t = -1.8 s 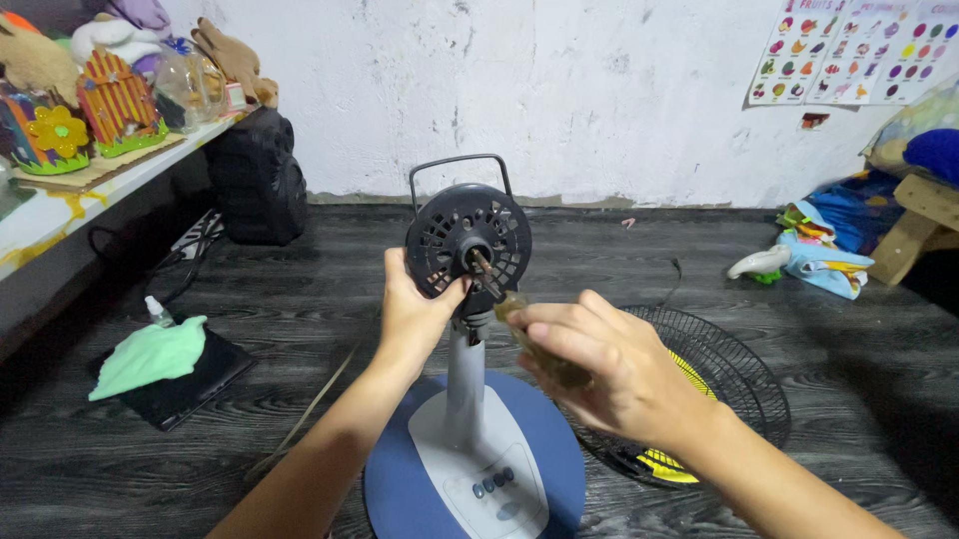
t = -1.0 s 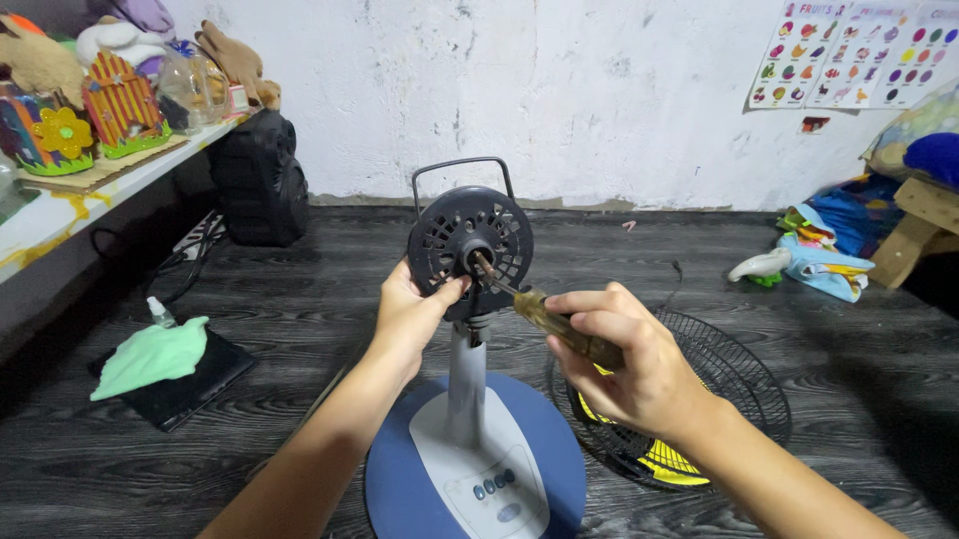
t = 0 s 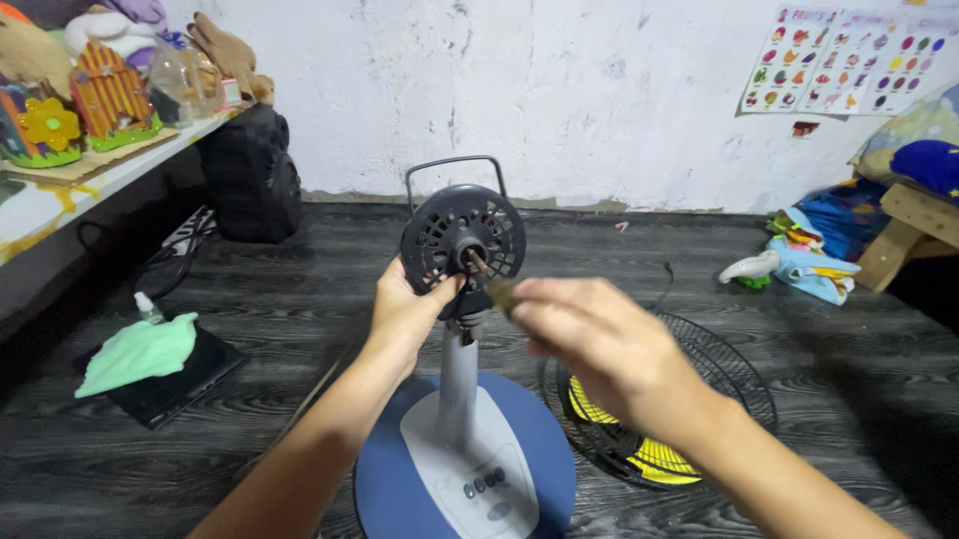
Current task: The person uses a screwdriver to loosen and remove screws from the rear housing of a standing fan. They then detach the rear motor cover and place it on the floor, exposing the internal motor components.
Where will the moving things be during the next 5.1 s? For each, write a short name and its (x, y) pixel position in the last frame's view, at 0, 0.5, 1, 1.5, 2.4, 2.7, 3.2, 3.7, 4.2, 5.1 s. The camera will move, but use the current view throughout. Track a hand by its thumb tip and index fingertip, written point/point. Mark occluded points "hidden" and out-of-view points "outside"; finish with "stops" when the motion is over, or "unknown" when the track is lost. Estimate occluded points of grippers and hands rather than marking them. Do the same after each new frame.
left hand: (460, 279)/(447, 256) (459, 275)/(439, 252) (461, 281)/(414, 254) (460, 289)/(443, 266) (466, 291)/(462, 280) (468, 289)/(461, 278) (470, 286)/(461, 283) (470, 289)/(463, 281) (468, 288)/(455, 284) (462, 293)/(483, 294)
right hand: (541, 345)/(521, 308) (496, 398)/(488, 342) (514, 380)/(533, 341) (556, 338)/(558, 318) (549, 338)/(536, 323) (525, 351)/(534, 341) (527, 344)/(558, 296) (538, 345)/(546, 327) (544, 326)/(566, 304) (555, 360)/(555, 340)

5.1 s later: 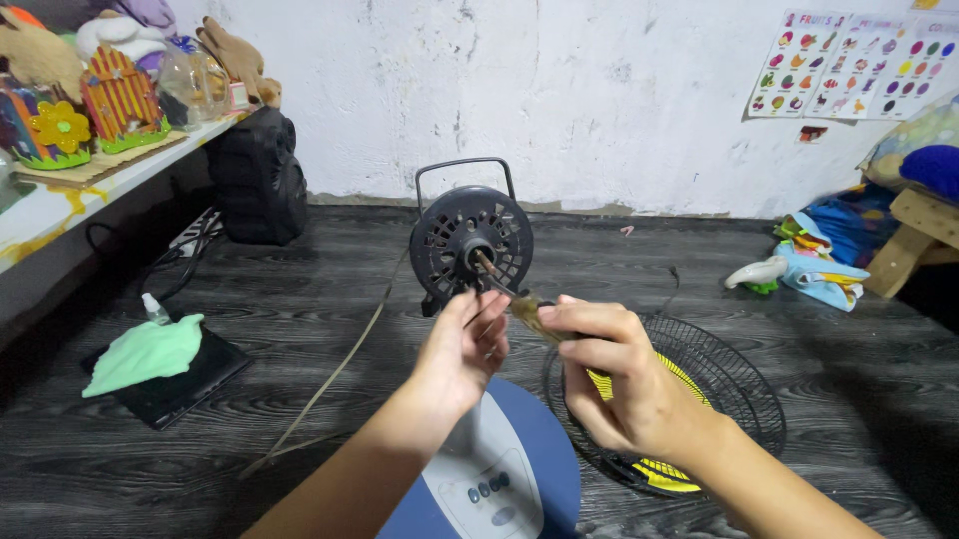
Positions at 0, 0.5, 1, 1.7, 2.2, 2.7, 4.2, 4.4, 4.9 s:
screwdriver with translucent yellow and black handle: (530, 313) (526, 311) (513, 312) (541, 317) (516, 314) (531, 307) (523, 335) (525, 331) (533, 330)
left hand: (469, 295)/(490, 297) (470, 294)/(493, 290) (465, 291)/(488, 289) (493, 284)/(503, 282) (486, 286)/(500, 280) (475, 293)/(489, 288) (482, 286)/(495, 280) stops
right hand: (565, 364)/(566, 344) (552, 355)/(582, 344) (558, 371)/(532, 362) (566, 342)/(588, 294) (527, 366)/(537, 331) (548, 352)/(547, 317) (543, 394)/(532, 364) (551, 390)/(597, 342) (565, 384)/(610, 334)

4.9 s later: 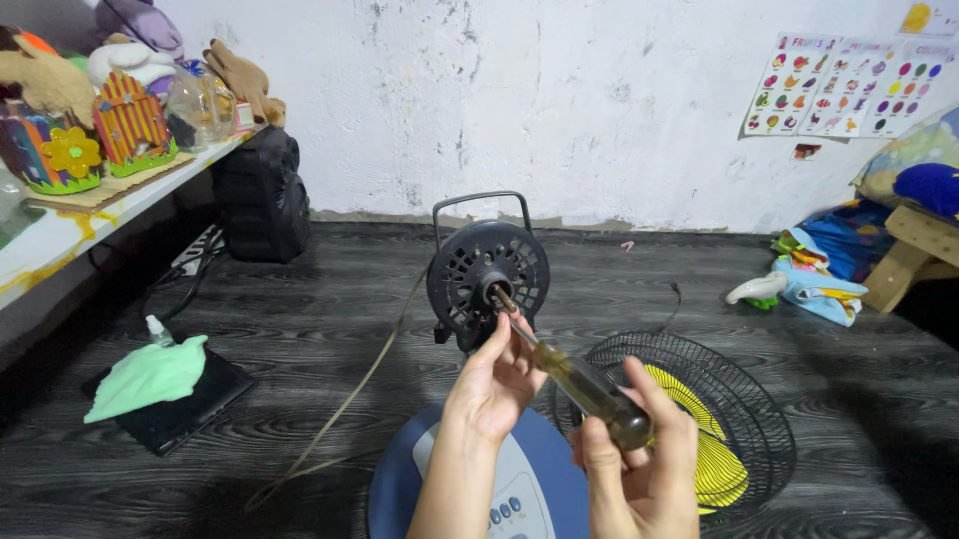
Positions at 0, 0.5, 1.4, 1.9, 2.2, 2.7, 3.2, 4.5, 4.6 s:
screwdriver with translucent yellow and black handle: (556, 364) (549, 369) (557, 372) (579, 373) (566, 372) (558, 368) (546, 374) stops
right hand: (591, 421)/(635, 368) (573, 431)/(606, 374) (574, 427)/(620, 386) (617, 421)/(659, 393) (592, 419)/(629, 389) (577, 419)/(616, 389) (614, 421)/(625, 367) (557, 432)/(602, 398) (590, 418)/(609, 389)

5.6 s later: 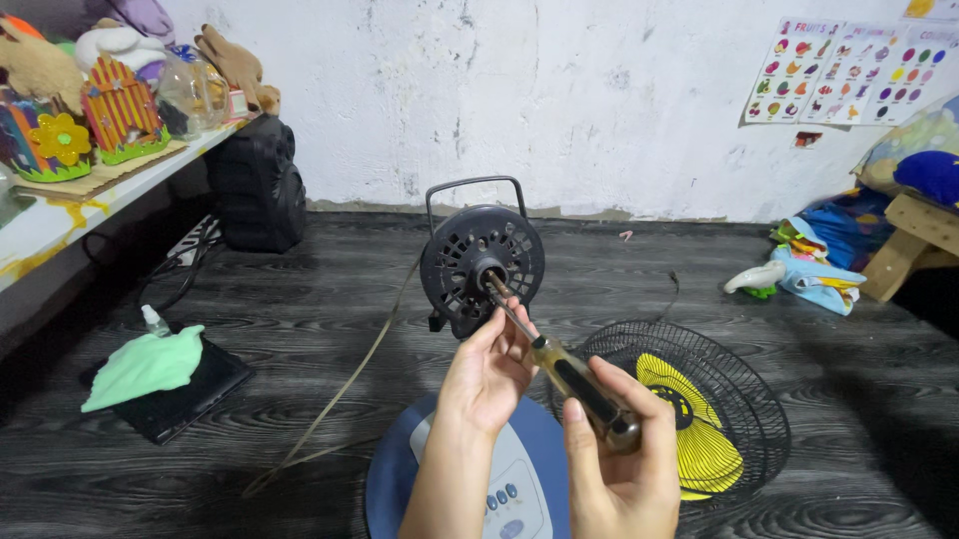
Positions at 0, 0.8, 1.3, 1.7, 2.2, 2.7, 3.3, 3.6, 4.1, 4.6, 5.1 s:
screwdriver with translucent yellow and black handle: (553, 359) (573, 359) (555, 361) (559, 363) (568, 374) (566, 381) (565, 381) (555, 396) (573, 371) (567, 366) (556, 361)
left hand: (498, 310)/(508, 303) (483, 333)/(471, 299) (489, 335)/(483, 299) (486, 336)/(483, 300) (491, 341)/(494, 295) (484, 340)/(475, 303) (485, 301)/(431, 292) (487, 300)/(441, 295) (479, 304)/(439, 286) (478, 303)/(445, 293) (480, 305)/(425, 288)
right hand: (571, 409)/(606, 370) (600, 406)/(639, 377) (581, 408)/(613, 386) (589, 409)/(621, 392) (606, 421)/(629, 409) (600, 423)/(624, 415) (600, 424)/(623, 419) (590, 433)/(598, 427) (607, 416)/(640, 408) (599, 415)/(632, 404) (583, 405)/(615, 387)

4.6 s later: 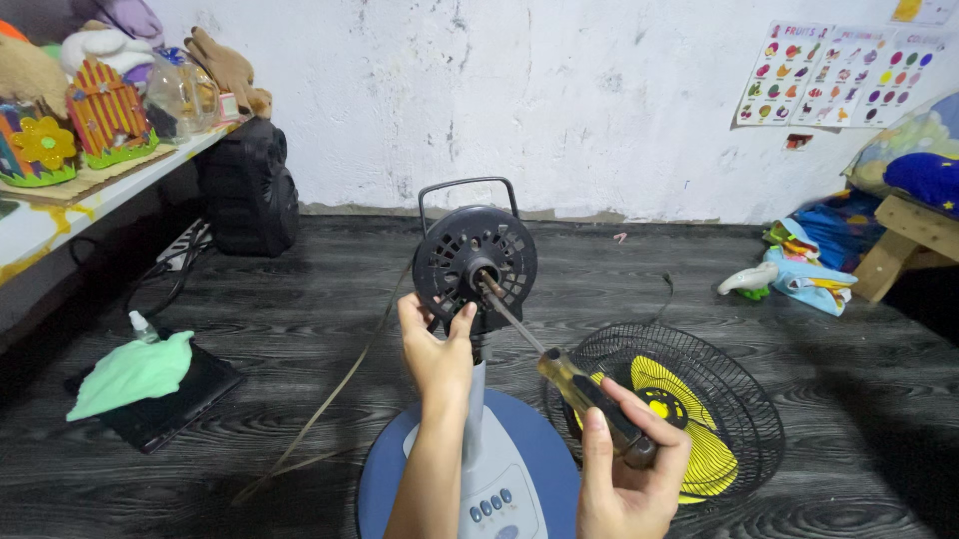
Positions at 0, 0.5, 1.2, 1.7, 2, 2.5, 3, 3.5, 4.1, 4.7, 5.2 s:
screwdriver with translucent yellow and black handle: (560, 370) (549, 365) (522, 352) (537, 370) (543, 353) (538, 340) (549, 348) (548, 346) (538, 353) (544, 345) (535, 352)
left hand: (471, 306)/(438, 296) (473, 308)/(417, 291) (481, 334)/(494, 329) (498, 317)/(514, 315) (504, 316)/(514, 307) (504, 303)/(509, 299) (504, 311)/(518, 296) (502, 311)/(515, 297) (496, 313)/(508, 296) (493, 309)/(505, 303) (494, 307)/(503, 295)
right hand: (593, 419)/(626, 408) (577, 409)/(608, 391) (565, 456)/(526, 396) (557, 423)/(578, 351) (580, 417)/(604, 377) (566, 436)/(557, 395) (573, 414)/(592, 346) (580, 424)/(559, 373) (563, 431)/(580, 353) (597, 421)/(556, 377) (577, 429)/(565, 362)

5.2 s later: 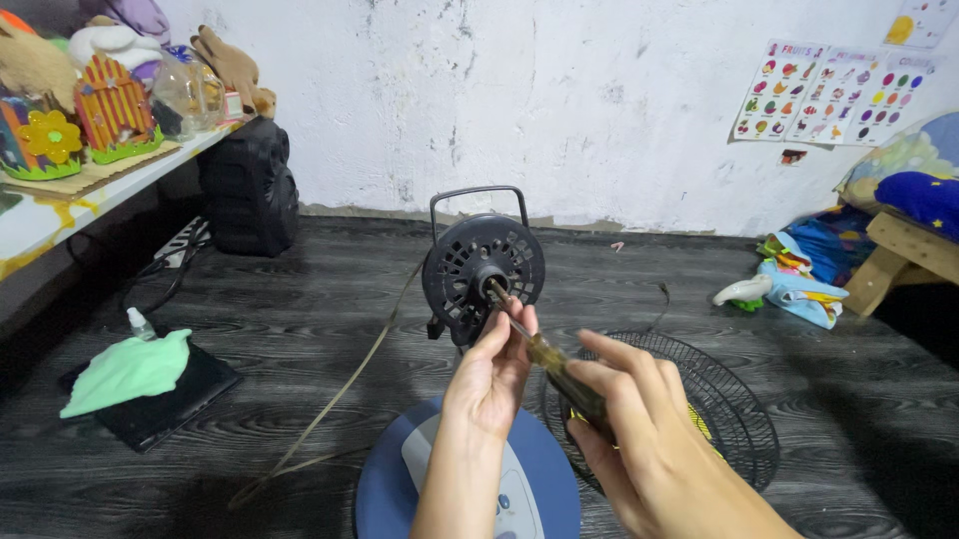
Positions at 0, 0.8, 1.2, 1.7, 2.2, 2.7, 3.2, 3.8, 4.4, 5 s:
left hand: (501, 313)/(509, 301) (494, 318)/(509, 310) (497, 321)/(506, 309) (495, 323)/(506, 315) (493, 314)/(503, 315) (494, 319)/(500, 319) (492, 328)/(477, 304) (495, 330)/(488, 304) (502, 333)/(487, 300) (500, 332)/(482, 305)
right hand: (589, 438)/(579, 371) (582, 461)/(552, 393) (576, 463)/(553, 384) (592, 449)/(568, 371) (609, 462)/(549, 411) (590, 425)/(584, 383) (578, 428)/(567, 408) (583, 407)/(595, 342) (565, 420)/(572, 382) (569, 428)/(551, 386)

